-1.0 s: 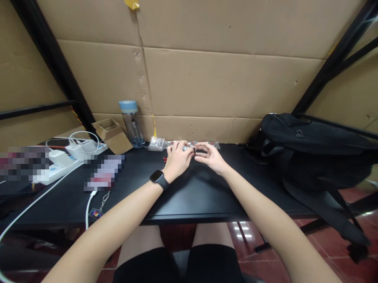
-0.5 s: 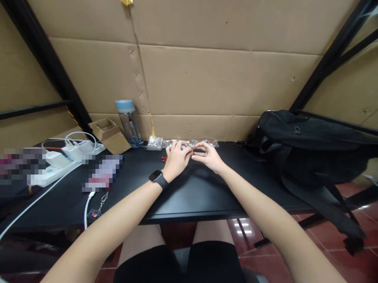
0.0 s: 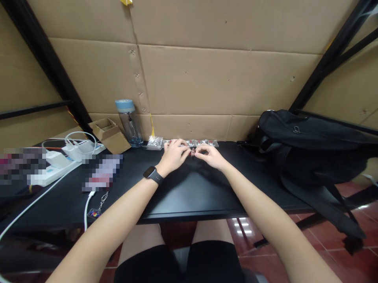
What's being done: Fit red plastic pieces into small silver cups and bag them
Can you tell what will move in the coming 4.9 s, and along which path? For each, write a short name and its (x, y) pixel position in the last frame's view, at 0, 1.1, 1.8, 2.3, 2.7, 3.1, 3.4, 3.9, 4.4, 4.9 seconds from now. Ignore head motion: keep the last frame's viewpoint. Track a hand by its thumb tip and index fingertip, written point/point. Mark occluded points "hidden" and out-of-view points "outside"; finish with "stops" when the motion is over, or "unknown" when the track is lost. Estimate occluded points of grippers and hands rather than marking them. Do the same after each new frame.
small silver cup: (194, 153) (200, 166) stops
small silver cup: hidden (212, 156) (200, 150) (194, 149) (194, 149) (194, 149) (194, 150) (194, 151) (197, 156) (200, 159)
red plastic piece: (193, 152) (200, 164) stops
red plastic piece: hidden hidden (187, 152) (191, 150) (191, 149) (192, 150) (190, 149) (191, 150) (195, 156) (201, 157)
left hand: (188, 150)/(188, 152) (171, 151)/(171, 153) (186, 153)/(188, 153) (190, 151)/(189, 150) (192, 151)/(193, 150) (192, 149)/(192, 150) (191, 149)/(191, 150) (192, 150)/(192, 151) (195, 159)/(195, 156) (166, 152)/(171, 152)
right hand: (195, 155)/(196, 156) (212, 158)/(210, 152) (200, 156)/(199, 148) (195, 156)/(196, 144) (195, 157)/(196, 143) (195, 156)/(197, 144) (194, 154)/(196, 150) (193, 153)/(194, 156) (196, 154)/(196, 156) (204, 155)/(204, 156)

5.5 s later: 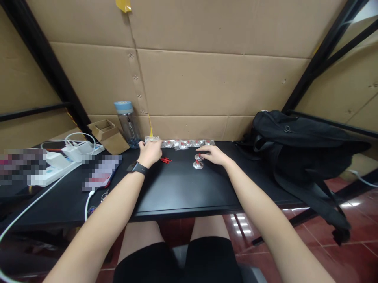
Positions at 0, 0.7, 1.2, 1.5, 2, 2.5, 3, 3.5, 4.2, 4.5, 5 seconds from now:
small silver cup: (198, 165) (199, 166) (193, 164) (187, 155) (185, 151) (187, 152) (188, 154) hidden hidden hidden hidden
small silver cup: (198, 158) (202, 159) (202, 161) (196, 152) (191, 150) (190, 152) (190, 154) (193, 153) (199, 149) (202, 145) (205, 150)
red plastic piece: (198, 163) hidden hidden hidden hidden hidden hidden (188, 154) (196, 149) hidden hidden
red plastic piece: (198, 156) (202, 157) (203, 158) (197, 151) (194, 149) (192, 151) (193, 153) hidden hidden hidden hidden
small clear plastic bag: (152, 140) (152, 140) (152, 140) (152, 140) (152, 140) (152, 140) (152, 140) (152, 140) (158, 143) (161, 143) (192, 156)
left hand: (160, 149)/(165, 144) (198, 165)/(199, 165) (190, 160)/(191, 163) (188, 153)/(188, 155) (186, 150)/(186, 152) (186, 151)/(186, 154) (187, 154)/(187, 156) (149, 147)/(149, 148) (162, 145)/(160, 147) (163, 137)/(163, 140) (197, 171)/(199, 169)
right hand: (203, 156)/(197, 152) (205, 158)/(203, 159) (207, 159)/(205, 161) (197, 152)/(198, 153) (192, 149)/(194, 150) (191, 150)/(193, 152) (189, 158)/(187, 149) (191, 156)/(191, 147) (197, 152)/(197, 143) (198, 150)/(199, 142) (202, 157)/(202, 148)

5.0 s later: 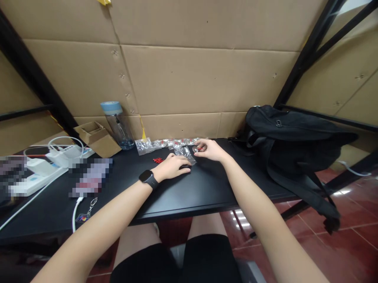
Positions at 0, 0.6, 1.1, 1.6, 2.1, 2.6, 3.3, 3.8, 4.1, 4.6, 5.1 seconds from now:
small silver cup: (198, 148) (199, 158) (191, 159) (190, 153) hidden hidden hidden hidden hidden hidden hidden
small clear plastic bag: (185, 155) (186, 156) (184, 156) (185, 154) (184, 154) (183, 155) (183, 155) (189, 143) (188, 142) (200, 141) (200, 141)
small clear plastic bag: (144, 146) (144, 146) (144, 146) (144, 146) (144, 146) (144, 146) (144, 146) (144, 146) (143, 143) (176, 149) (181, 152)
left hand: (191, 169)/(193, 168) (188, 174)/(195, 168) (187, 174)/(194, 168) (182, 168)/(191, 161) (180, 156)/(180, 158) (179, 157)/(178, 147) (181, 156)/(179, 159) (150, 150)/(151, 146) (146, 149)/(146, 150) (175, 155)/(175, 155) (163, 161)/(164, 159)
right hand: (196, 155)/(195, 146) (198, 167)/(198, 162) (193, 163)/(191, 158) (187, 157)/(188, 150) (189, 157)/(189, 157) (190, 156)/(187, 150) (188, 156)/(186, 153) (191, 144)/(190, 143) (192, 141)/(193, 140) (206, 159)/(202, 150) (204, 153)/(202, 145)

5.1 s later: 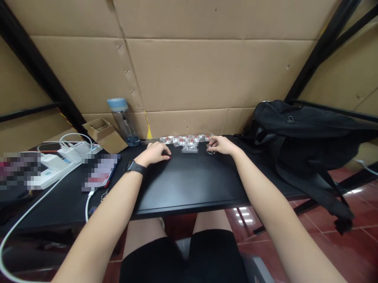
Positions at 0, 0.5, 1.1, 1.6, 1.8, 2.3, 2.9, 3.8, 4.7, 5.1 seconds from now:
small silver cup: (210, 147) (201, 138) (187, 144) (186, 145) (187, 146) (193, 161) (196, 166) stops
small silver cup: (211, 153) (211, 153) hidden hidden hidden hidden hidden (210, 151) (190, 142) (184, 143)
red plastic piece: (169, 156) (171, 145) (186, 144) (185, 144) (186, 145) (193, 158) (197, 163) stops
red plastic piece: hidden hidden hidden hidden hidden hidden hidden (167, 159) (183, 144) (183, 144)
left hand: (169, 158)/(170, 156) (172, 144)/(173, 146) (185, 145)/(186, 145) (185, 145)/(186, 145) (186, 145)/(186, 145) (186, 150)/(190, 148) (188, 158)/(191, 152) (166, 160)/(167, 160) (185, 145)/(184, 143) (186, 144)/(186, 144)
right hand: (209, 151)/(207, 142) (200, 142)/(201, 134) (189, 151)/(190, 138) (188, 147)/(189, 146) (189, 145)/(189, 147) (195, 156)/(197, 157) (199, 168)/(195, 165) (212, 155)/(208, 149) (192, 146)/(195, 138) (186, 151)/(190, 143)

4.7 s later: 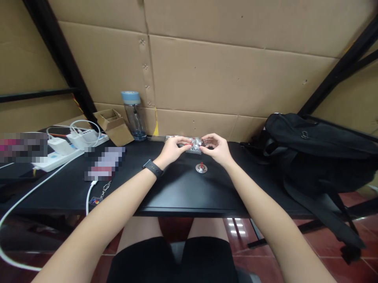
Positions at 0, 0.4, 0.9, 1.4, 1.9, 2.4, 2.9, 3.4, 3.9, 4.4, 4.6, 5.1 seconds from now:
small silver cup: (201, 168) (201, 168) (201, 168) (201, 168) (203, 169) (198, 160) (193, 145) (193, 147) (194, 147) (194, 148) hidden hidden
small silver cup: (199, 144) (194, 144) (195, 146) (199, 147) (210, 163) (210, 165) (200, 145) (195, 147) (195, 147) (196, 148) (196, 148) (210, 145)
red plastic piece: (201, 166) (201, 166) (201, 166) (201, 166) (201, 166) (196, 157) (191, 144) hidden hidden hidden hidden hidden
red plastic piece: (191, 145) (191, 145) (192, 146) (199, 146) (212, 160) (211, 162) (202, 143) (197, 145) (198, 146) hidden hidden hidden
left hand: (193, 146)/(192, 145) (194, 145)/(194, 145) (192, 146)/(192, 146) (194, 148)/(196, 146) (202, 165)/(205, 167) (198, 157)/(196, 160) (190, 142)/(190, 145) (191, 144)/(191, 146) (192, 146)/(192, 147) (192, 147)/(192, 149) (193, 147)/(193, 149) (194, 162)/(197, 156)
right hand: (200, 148)/(203, 141) (194, 152)/(198, 145) (196, 147)/(196, 147) (201, 147)/(201, 150) (214, 156)/(214, 159) (212, 164)/(212, 165) (202, 143)/(204, 144) (196, 146)/(196, 140) (196, 150)/(194, 140) (196, 148)/(192, 140) (194, 153)/(192, 141) (205, 150)/(206, 142)

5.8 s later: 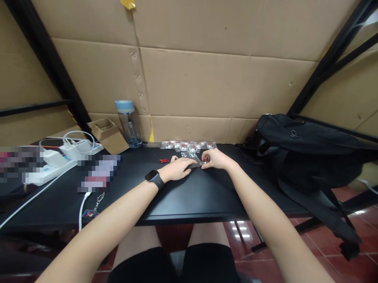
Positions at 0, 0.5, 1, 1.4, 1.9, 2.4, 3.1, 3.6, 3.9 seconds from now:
small silver cup: (205, 160) (201, 161) (194, 163) (195, 157) hidden hidden hidden hidden hidden
small clear plastic bag: (191, 158) (190, 159) (187, 159) (190, 159) (191, 160) (192, 157) (191, 159) (191, 156) (204, 148)
left hand: (190, 169)/(198, 166) (190, 172)/(198, 168) (189, 173)/(197, 171) (189, 174)/(196, 171) (183, 169)/(193, 167) (187, 159)/(187, 161) (188, 161)/(187, 161) (186, 160)/(183, 162) (163, 154)/(167, 153)
right hand: (202, 168)/(204, 162) (199, 171)/(201, 164) (197, 168)/(196, 163) (195, 163)/(199, 157) (191, 161)/(195, 156) (197, 160)/(198, 160) (194, 164)/(189, 159) (197, 157)/(197, 156) (209, 149)/(209, 146)

